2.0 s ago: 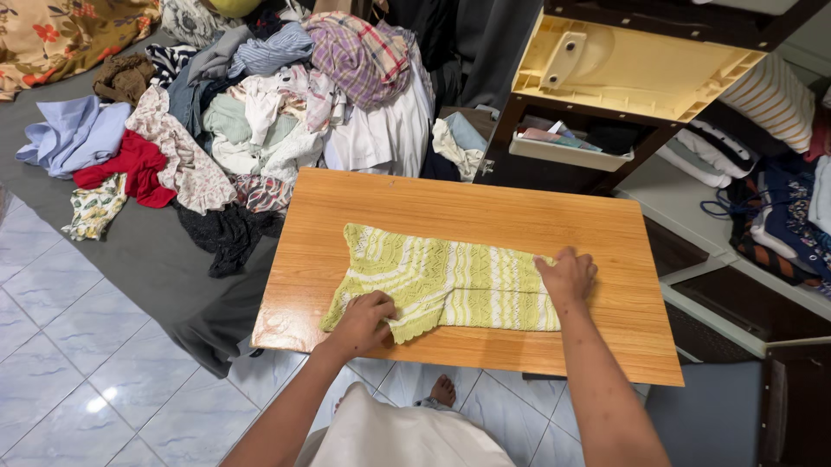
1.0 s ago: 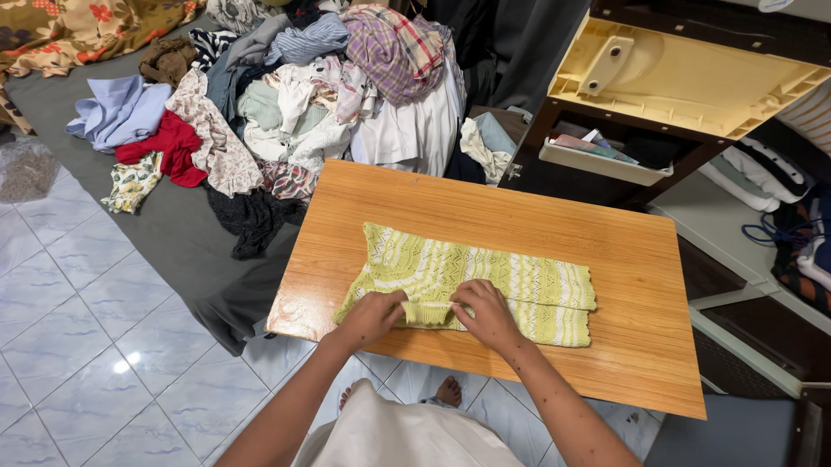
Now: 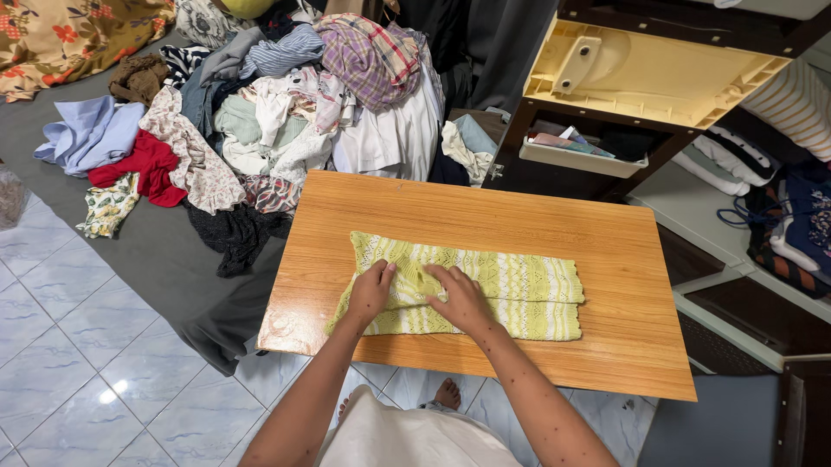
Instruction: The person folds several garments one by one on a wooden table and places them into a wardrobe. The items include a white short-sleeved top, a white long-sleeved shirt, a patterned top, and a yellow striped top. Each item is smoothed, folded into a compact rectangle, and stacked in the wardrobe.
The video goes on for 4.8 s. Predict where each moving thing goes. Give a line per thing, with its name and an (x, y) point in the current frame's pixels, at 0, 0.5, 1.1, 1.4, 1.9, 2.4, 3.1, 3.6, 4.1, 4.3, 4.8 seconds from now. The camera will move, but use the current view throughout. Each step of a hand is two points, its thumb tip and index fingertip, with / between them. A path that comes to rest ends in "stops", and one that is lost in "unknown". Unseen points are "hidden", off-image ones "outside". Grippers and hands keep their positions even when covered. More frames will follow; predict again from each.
yellow and white striped knit top: (462, 287) (459, 292) (464, 301) (478, 298) (496, 278) (443, 274) (448, 276) (452, 282) (514, 268) (502, 290) (499, 297)
left hand: (393, 264)/(389, 279) (386, 272)/(380, 270) (473, 310)/(469, 276) (495, 308)/(492, 277) (506, 266)/(502, 256) (431, 263)/(424, 252) (439, 285)/(439, 258) (440, 244)/(432, 264) (457, 256)/(475, 262) (470, 268)/(470, 277) (473, 277)/(484, 290)
right hand: (431, 299)/(428, 268) (445, 279)/(450, 260) (557, 288)/(576, 305) (568, 291)/(568, 286) (556, 246)/(568, 232) (459, 259)/(460, 231) (471, 273)/(506, 250) (466, 283)/(462, 273) (479, 325)/(475, 285) (509, 311)/(535, 290) (515, 307)/(503, 302)

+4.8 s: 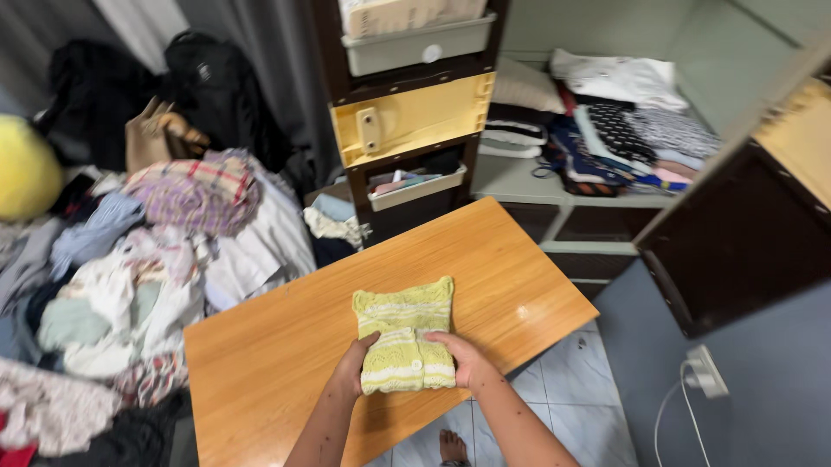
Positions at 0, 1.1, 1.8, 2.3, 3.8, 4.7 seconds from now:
yellow and white striped knit top: (405, 337) (607, 251) (634, 164) (642, 116) (629, 110) (629, 110)
left hand: (380, 334)/(397, 337) (584, 219)/(582, 214) (616, 138)/(608, 131) (632, 92)/(619, 87) (486, 248)/(464, 247) outside
right hand: (427, 336)/(418, 337) (642, 250)/(625, 241) (664, 165)/(657, 147) (666, 120)/(661, 102) (507, 219)/(495, 198) (263, 412)/(246, 396)

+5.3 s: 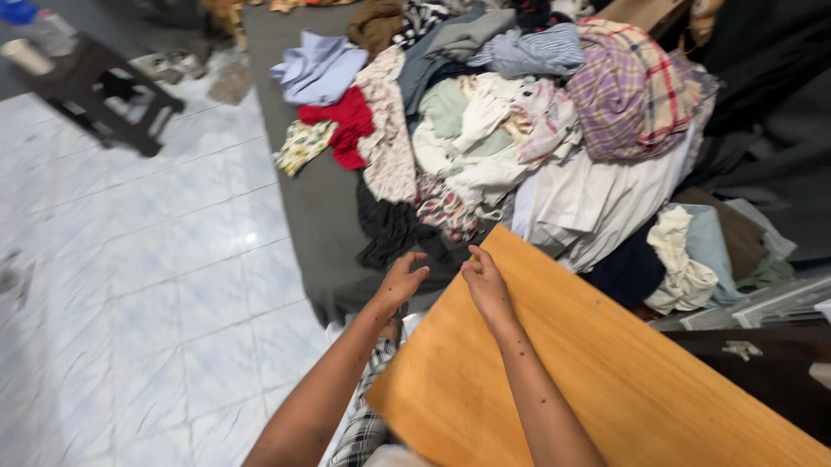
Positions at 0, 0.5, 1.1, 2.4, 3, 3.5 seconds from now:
red, white and black patterned garment: (444, 208) (442, 212) (438, 201) (447, 163) stops
red top: (344, 123) (344, 123) (344, 123) (401, 192) outside outside
left hand: (426, 270)/(422, 258) (441, 230)/(427, 226) (404, 210)/(405, 212) (364, 136)/(369, 117) outside (624, 286)/(641, 298)
right hand: (464, 265)/(469, 247) (439, 234)/(448, 229) (455, 177)/(455, 185) (497, 248)/(501, 237) unknown

